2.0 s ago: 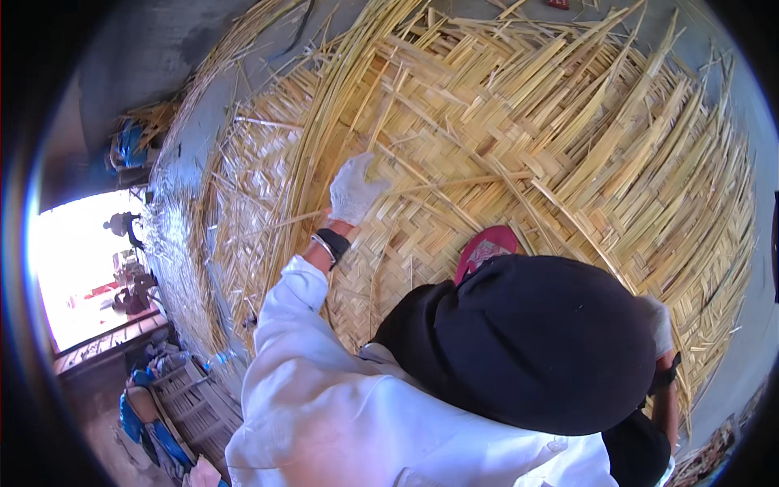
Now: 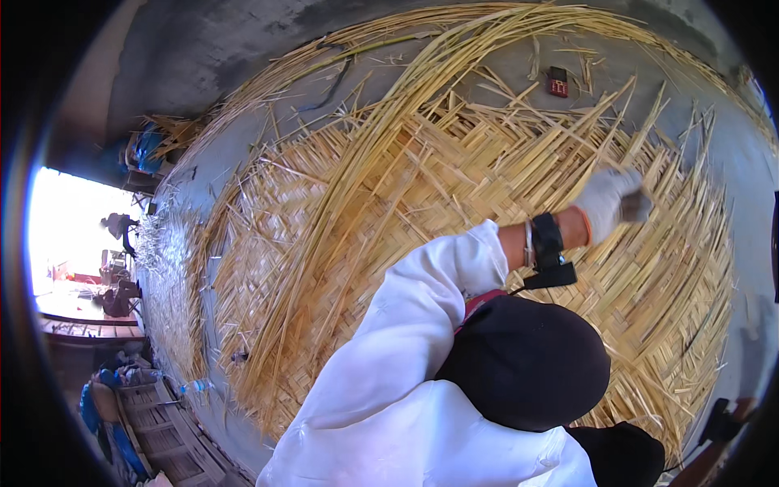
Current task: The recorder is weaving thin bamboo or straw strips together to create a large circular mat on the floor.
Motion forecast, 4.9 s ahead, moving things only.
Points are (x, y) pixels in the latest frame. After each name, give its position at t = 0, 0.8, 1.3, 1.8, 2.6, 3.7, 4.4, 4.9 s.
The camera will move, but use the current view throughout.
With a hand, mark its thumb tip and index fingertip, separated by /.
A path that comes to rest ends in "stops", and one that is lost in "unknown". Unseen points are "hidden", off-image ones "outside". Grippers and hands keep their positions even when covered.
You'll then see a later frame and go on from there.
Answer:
thin flat straw strip: hidden (564, 217) (585, 236) (608, 243) (644, 257) hidden hidden hidden
left hand: (630, 168)/(636, 181) (603, 225)/(601, 231) (594, 217)/(591, 218) (587, 263)/(585, 258) (606, 279)/(608, 280) (628, 283)/(619, 270) (651, 309)/(646, 304) (648, 304)/(646, 294)

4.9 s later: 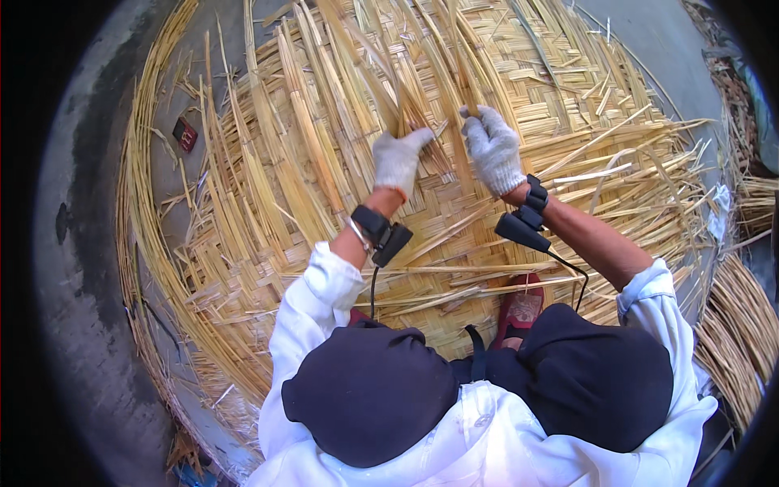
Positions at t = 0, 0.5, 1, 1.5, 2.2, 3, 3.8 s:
thin flat straw strip: hidden hidden hidden (274, 236) (269, 239) (303, 227) (303, 227)
long flat yellow weaving strip: hidden hidden hidden hidden hidden (535, 55) (473, 52)
left hand: (432, 130)/(422, 124) (431, 143)/(426, 128) (361, 149)/(367, 139) (311, 205)/(314, 202) (336, 202)/(347, 208) (477, 154)/(463, 148) (460, 129)/(448, 146)
right hand: (468, 122)/(466, 113) (439, 155)/(436, 146) (467, 148)/(469, 152) (482, 146)/(489, 142) (471, 138)/(476, 132) (513, 112)/(497, 104) (496, 119)/(493, 120)

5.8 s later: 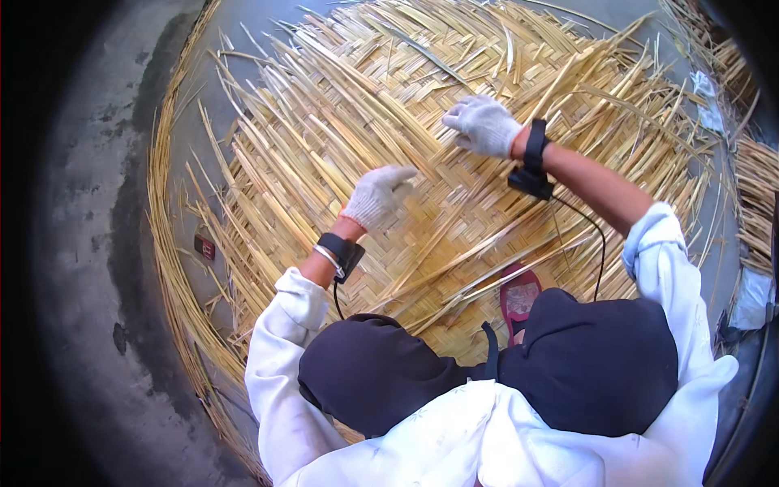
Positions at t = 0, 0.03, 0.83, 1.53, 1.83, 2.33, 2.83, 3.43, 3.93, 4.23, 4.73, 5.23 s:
long flat yellow weaving strip: (371, 95) (371, 95) (510, 92) (477, 80) (449, 82) (485, 69) (484, 70) (495, 76) (523, 88) hidden hidden hidden
left hand: (412, 194)/(415, 178) (413, 184)/(417, 167) (452, 154)/(445, 155) (453, 157)/(445, 157) (444, 145)/(440, 148) (442, 159)/(432, 162) (437, 158)/(431, 162) (442, 157)/(434, 159) (448, 157)/(440, 141) (427, 185)/(423, 176) (365, 232)/(364, 222) (241, 352)/(231, 361)
right hand: (459, 146)/(458, 138) (459, 136)/(458, 124) (474, 150)/(479, 145) (467, 141)/(471, 136) (475, 143)/(475, 139) (456, 147)/(464, 143) (455, 144)/(462, 141) (458, 147)/(467, 144) (471, 146)/(477, 141) (487, 149)/(488, 140) (493, 140)/(482, 125) outside

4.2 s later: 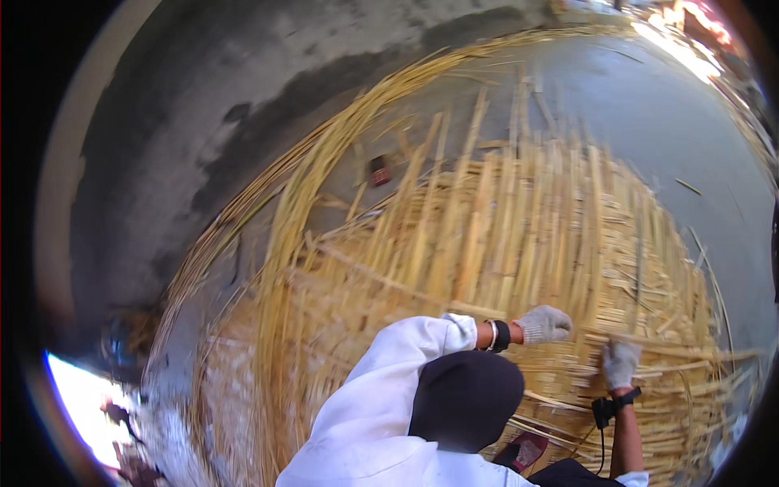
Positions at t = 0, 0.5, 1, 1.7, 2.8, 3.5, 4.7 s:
long green bamboo stick: hidden (237, 229) (237, 229) (237, 229) (281, 223) (307, 307) (375, 392)
left hand: (564, 335)/(566, 327) (510, 318)/(513, 311) (310, 254)/(294, 247) (291, 286)/(277, 285) (293, 276)/(280, 276) (258, 307)/(273, 299) (318, 389)/(325, 392)
right hand: (605, 351)/(610, 346) (613, 350)/(618, 335) (657, 172)/(656, 181) (288, 188)/(289, 181) (396, 124)/(393, 119) (547, 213)/(558, 200) (606, 296)/(610, 295)

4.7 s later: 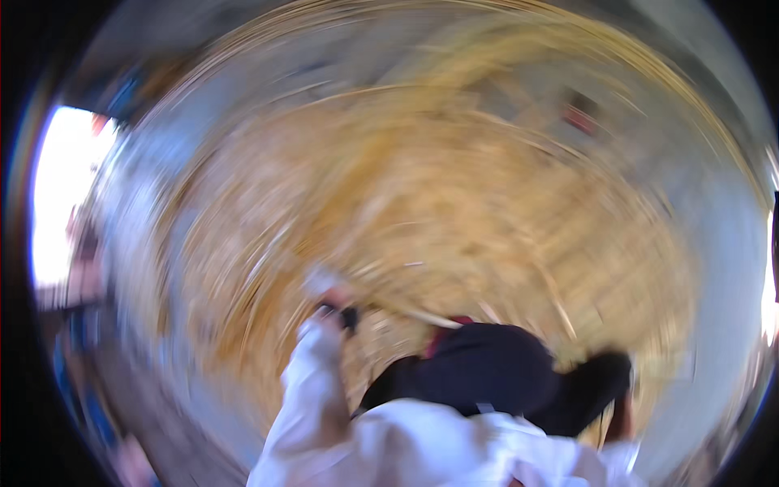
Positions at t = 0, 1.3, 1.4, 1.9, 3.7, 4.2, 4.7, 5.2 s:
long green bamboo stick: (396, 308) (578, 333) (578, 337) (573, 336) (534, 60) hidden hidden hidden
left hand: (330, 269)/(337, 277) (364, 228)/(369, 236) (364, 226)/(370, 235) (359, 221)/(365, 228) (326, 89)/(360, 77) (473, 262)/(474, 245) (588, 451)/(570, 449) (579, 389)/(590, 374)
right hand: (605, 364)/(606, 365) (593, 340)/(593, 340) (600, 339)/(599, 336) (598, 339)/(596, 338) (722, 202)/(725, 192) (667, 349)/(662, 353) (581, 394)/(572, 397) (589, 402)/(582, 397)

